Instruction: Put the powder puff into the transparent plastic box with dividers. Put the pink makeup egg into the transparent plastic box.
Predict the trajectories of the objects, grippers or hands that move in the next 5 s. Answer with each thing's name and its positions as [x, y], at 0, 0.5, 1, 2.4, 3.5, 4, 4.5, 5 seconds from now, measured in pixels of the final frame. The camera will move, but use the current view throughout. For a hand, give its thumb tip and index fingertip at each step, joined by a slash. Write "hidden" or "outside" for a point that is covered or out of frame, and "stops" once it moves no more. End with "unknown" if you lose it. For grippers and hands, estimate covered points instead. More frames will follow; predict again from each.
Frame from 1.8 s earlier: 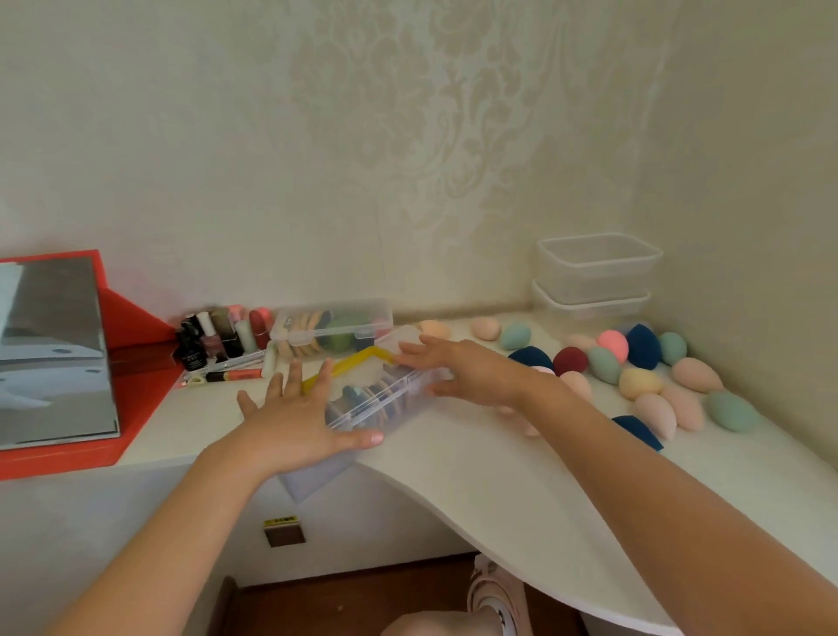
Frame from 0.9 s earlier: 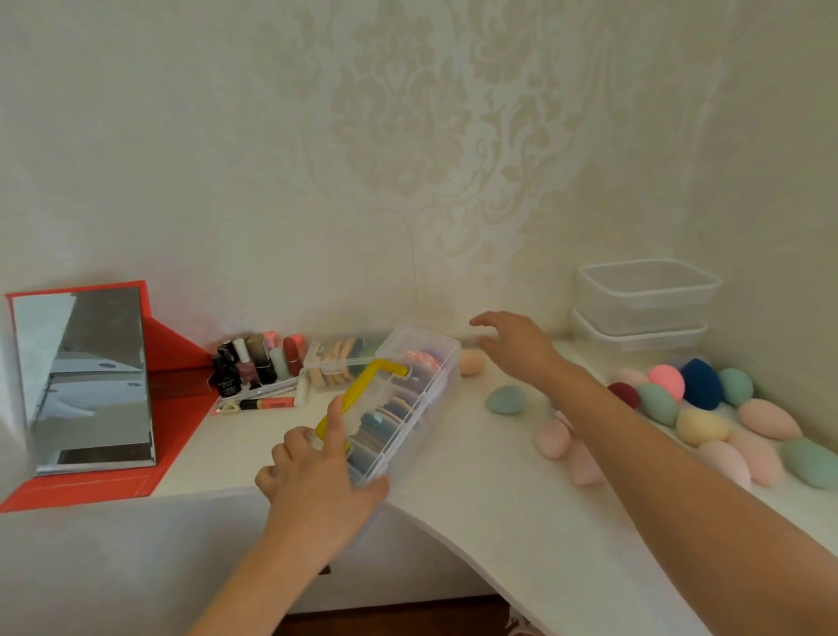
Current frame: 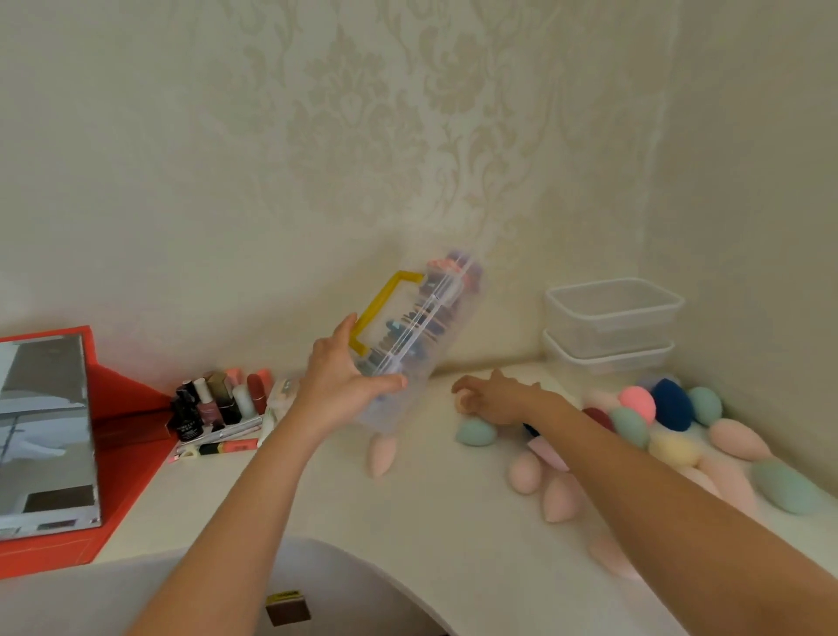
clear divider box with yellow handle: [412, 328] [467, 308] [485, 364] [478, 368] stops
clear plastic box with white-rimmed hinged lid: [611, 316] [611, 316] [611, 316] [635, 230] [386, 492] [407, 489] [412, 478] [410, 479]
light orange makeup egg: [466, 401] [482, 408] stops
mint green makeup egg: [477, 431] [488, 422] [509, 417] [504, 431] stops
left hand: [411, 380]/[357, 308] [458, 371]/[415, 305] [451, 394]/[449, 332] [458, 474]/[466, 469] [316, 453]/[336, 447] [355, 453]/[361, 440] [406, 534]/[401, 430] [366, 599]/[372, 513]
right hand: [459, 396]/[456, 388] [480, 437]/[476, 400] [500, 432]/[496, 403] [618, 264]/[610, 256] [434, 538]/[418, 400] [445, 551]/[446, 412] [430, 546]/[449, 416] [442, 533]/[445, 422]

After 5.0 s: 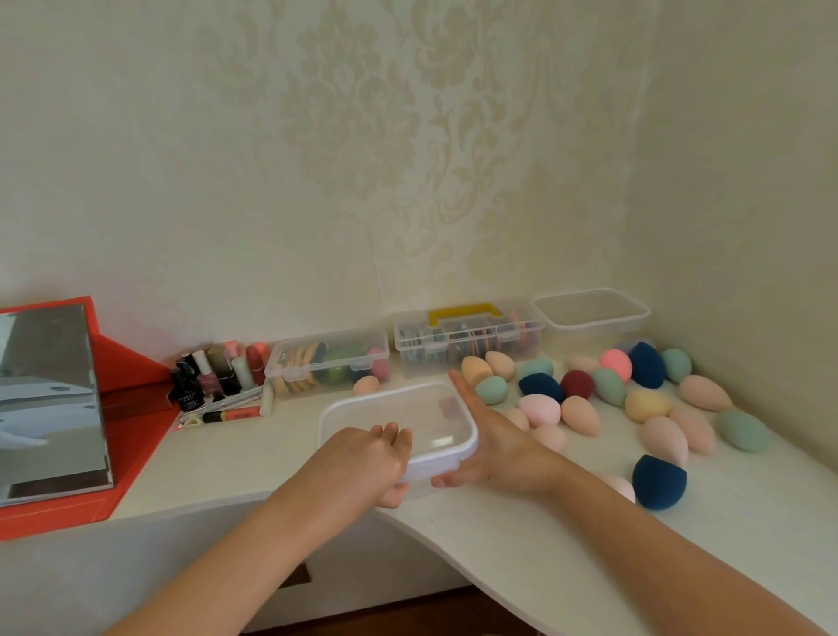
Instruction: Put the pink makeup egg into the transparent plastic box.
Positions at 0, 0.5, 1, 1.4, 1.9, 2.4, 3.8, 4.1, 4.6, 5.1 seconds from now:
clear plastic box with white-rimmed hinged lid: [406, 435] [405, 434] [389, 431] [394, 434] [389, 448] [353, 446] [387, 434] [410, 419] [414, 419] [411, 427]
peach-pink makeup egg: [367, 386] [367, 386] [367, 386] [367, 386] [367, 386] [367, 386] [388, 391] [374, 434] stops
left hand: [369, 538]/[372, 465] [393, 460]/[404, 425] [387, 460]/[396, 444] [392, 463]/[399, 445] [378, 383]/[379, 374] [253, 363]/[288, 387] [302, 356]/[334, 365] [343, 375]/[353, 378] [358, 402]/[367, 380] [365, 415]/[371, 381]
right hand: [436, 480]/[437, 383] [437, 484]/[429, 408] [430, 485]/[417, 436] [431, 457]/[410, 425] [442, 459]/[453, 426] [427, 456]/[426, 450] [374, 408]/[369, 376] [369, 444]/[361, 414] [368, 420]/[357, 419] [408, 366]/[408, 368]

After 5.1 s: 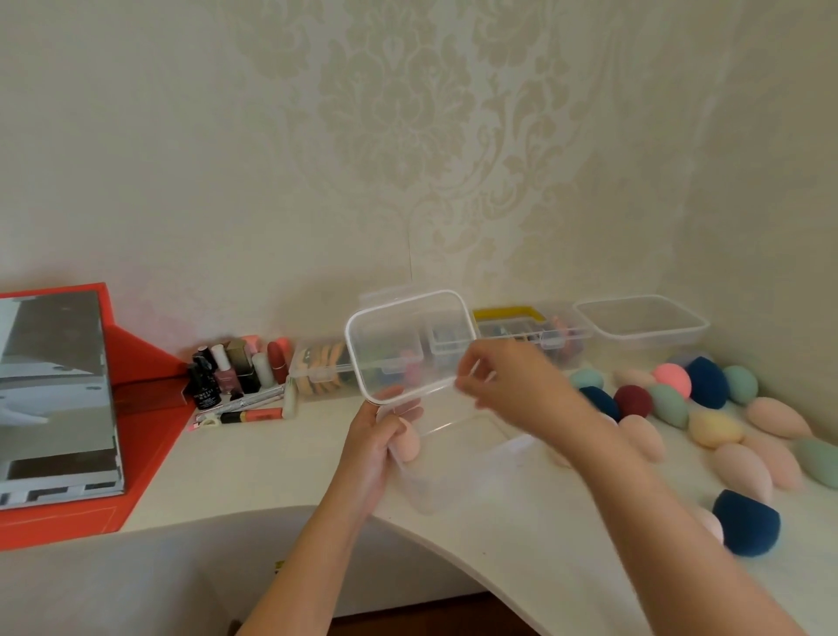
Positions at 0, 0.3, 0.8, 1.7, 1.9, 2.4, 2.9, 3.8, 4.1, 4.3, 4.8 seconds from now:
pale pink makeup egg: [568, 446] [568, 446] [572, 449] [418, 451] [414, 460] [414, 463] [415, 462] [417, 462] hidden hidden hidden
peach-pink makeup egg: [638, 488] [638, 488] [638, 488] [638, 488] [638, 488] [638, 488] [638, 488] [466, 418] [435, 457] [435, 457] [429, 489]
left hand: [403, 427]/[409, 390] [404, 432]/[414, 391] [406, 434]/[417, 394] [408, 428]/[417, 392] [404, 429]/[420, 396] [412, 449]/[422, 393] [412, 445]/[423, 400] [412, 446]/[422, 401] [414, 442]/[418, 402] [413, 440]/[421, 401] [413, 442]/[426, 404]
right hand: [458, 378]/[458, 379] [590, 393]/[623, 403] [573, 446]/[589, 424] [422, 470]/[414, 437] [413, 469]/[403, 443] [411, 469]/[405, 434] [471, 416]/[492, 414] [458, 413]/[451, 404] [440, 450]/[419, 448] [446, 455]/[420, 452] [419, 474]/[412, 465]

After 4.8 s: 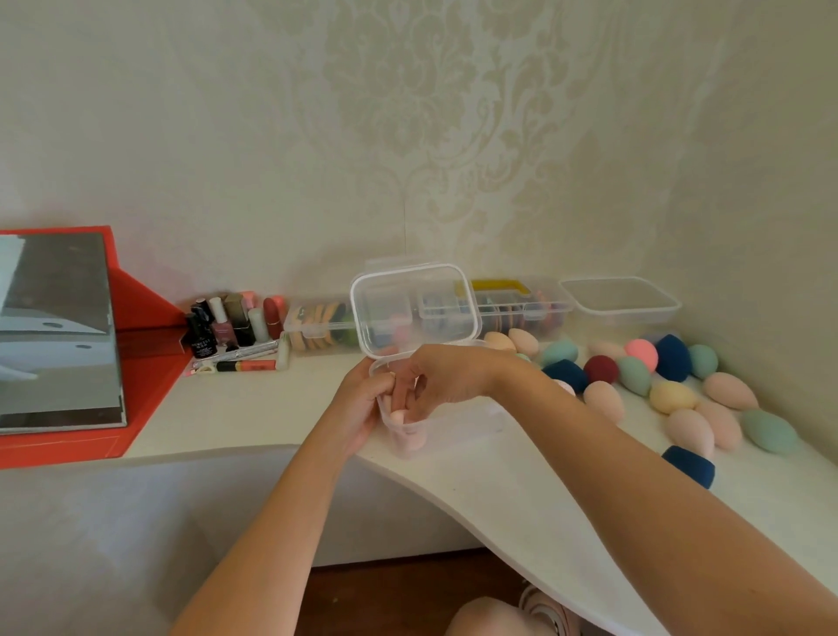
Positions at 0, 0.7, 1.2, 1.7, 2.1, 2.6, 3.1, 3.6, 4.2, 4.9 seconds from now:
peach-pink makeup egg: [409, 431] [410, 441] [414, 438] [423, 439] [423, 442] [419, 433] [422, 434] [423, 436] [425, 434] [430, 433]
pale pink makeup egg: [635, 471] [635, 471] [635, 471] [613, 440] [468, 369] [434, 384] [431, 388] [438, 388] stops
light rose-pink makeup egg: [562, 389] [562, 389] [562, 389] [562, 389] [562, 389] [562, 389] [562, 389] [562, 389] [516, 392] [459, 395]
left hand: [397, 392]/[412, 361] [395, 391]/[409, 407] [406, 400]/[415, 418] [412, 402]/[421, 419] [416, 405]/[424, 421] [420, 408]/[423, 418] [419, 411]/[432, 419] [422, 401]/[439, 418] [425, 400]/[437, 412] [433, 401]/[446, 410]
right hand: [400, 419]/[395, 411] [412, 422]/[421, 399] [512, 404]/[522, 381] [614, 462]/[578, 410] [459, 391]/[447, 350] [437, 376]/[434, 362] [433, 375]/[436, 372] [544, 329]/[537, 328] [547, 371]/[541, 349] [464, 407]/[451, 380]

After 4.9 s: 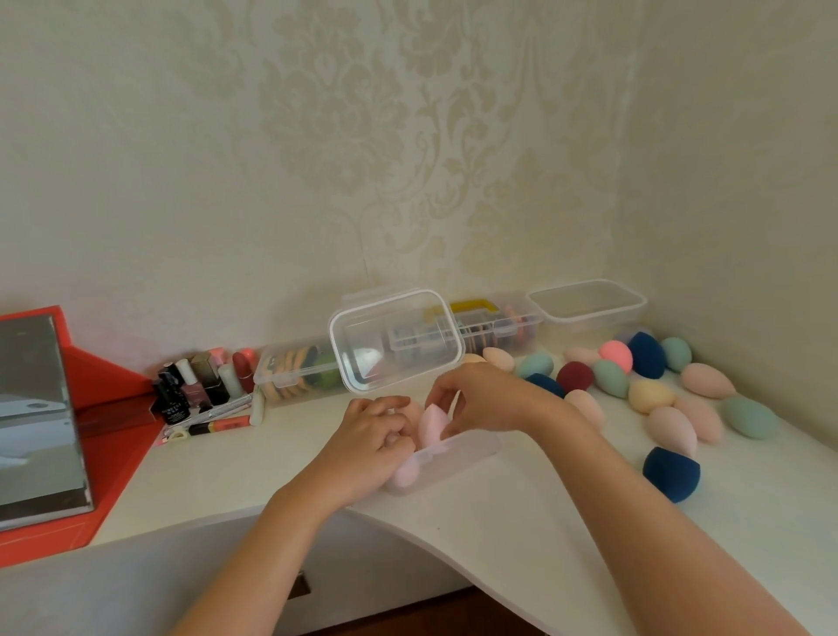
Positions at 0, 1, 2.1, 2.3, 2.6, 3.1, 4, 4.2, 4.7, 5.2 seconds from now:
light rose-pink makeup egg: [432, 425] [425, 431] [416, 418] [414, 418] [416, 418] [419, 419] stops
peach-pink makeup egg: [585, 408] [585, 408] [444, 442] [441, 449] [440, 455] stops
peach-pink makeup egg: [498, 359] [498, 359] [498, 359] [498, 359] [498, 359] [502, 361] [508, 363] [520, 336] [451, 397] [444, 408]
left hand: [407, 435]/[422, 443] [415, 430]/[438, 438] [417, 427]/[435, 413] [414, 426]/[433, 417] [418, 433]/[430, 431] [447, 418]/[437, 396] [438, 422]/[434, 422] [436, 421]/[433, 421] [441, 424]/[435, 412] [444, 422]/[441, 404]
right hand: [439, 437]/[423, 410] [525, 371]/[529, 361] [432, 428]/[424, 430] [422, 436]/[422, 416] [418, 439]/[420, 417] [459, 365]/[459, 363] [510, 361]/[515, 363] [517, 334]/[530, 314] [448, 399]/[439, 391] [445, 390]/[437, 394]

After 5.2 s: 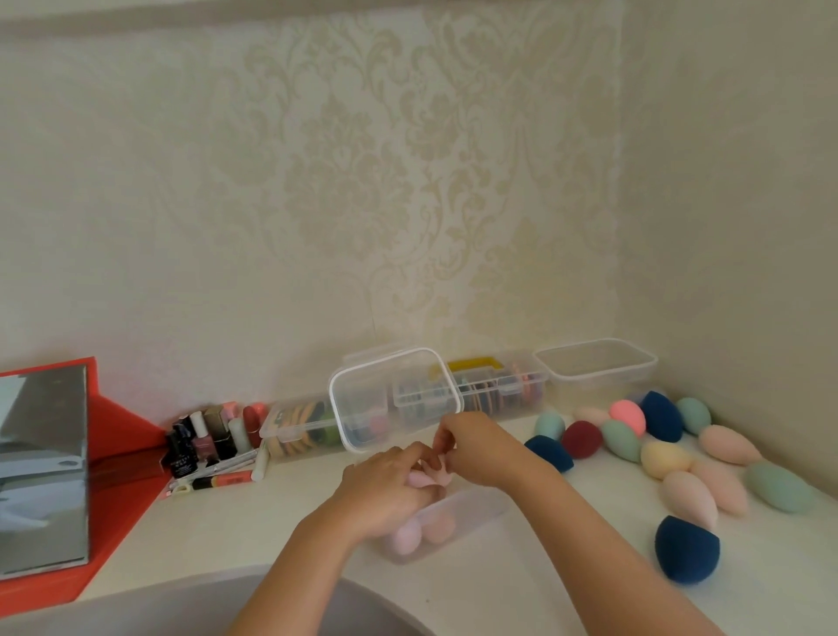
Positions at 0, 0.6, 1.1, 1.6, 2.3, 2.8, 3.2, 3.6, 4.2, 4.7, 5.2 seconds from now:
clear plastic box with white-rimmed hinged lid: [437, 493] [437, 490] [434, 491] [439, 490] [436, 491] [437, 491] [434, 495] [445, 506] stops
peach-pink makeup egg: [405, 535] [404, 534] [405, 532] [409, 534] [407, 536] [406, 532] [409, 539] [414, 555] [419, 561] [418, 563] [413, 556]
light rose-pink makeup egg: [420, 479] [422, 477] [423, 477] [425, 478] [421, 478] [422, 479] [422, 483] [429, 494] [432, 497] hidden hidden
peach-pink makeup egg: [439, 525] [438, 522] [439, 521] [441, 525] [439, 524] [438, 522] [440, 526] [449, 541] stops
pale pink makeup egg: [689, 498] hidden hidden [488, 431] [451, 476] [450, 485] [449, 487] [461, 498] [450, 494] [452, 490] hidden
peach-pink makeup egg: [721, 486] [721, 486] [721, 486] [721, 486] [721, 486] [656, 464] [600, 444] [541, 423] [479, 525] stops
left hand: [440, 481]/[439, 462] [440, 476]/[447, 460] [442, 475]/[448, 458] [441, 476]/[449, 455] [441, 483]/[450, 448] [437, 474]/[455, 467] [435, 481]/[455, 469] [447, 492]/[462, 473] [457, 489]/[456, 479] [459, 494]/[469, 462] [472, 481]/[456, 490]
right hand: [443, 447]/[436, 452] [594, 442]/[610, 439] [677, 476]/[677, 465] [487, 435]/[480, 420] [447, 467]/[441, 440] [589, 415]/[590, 406] [710, 464]/[704, 447] [533, 415]/[530, 407] [461, 509]/[472, 495] [480, 501]/[466, 487] [541, 403]/[537, 406]

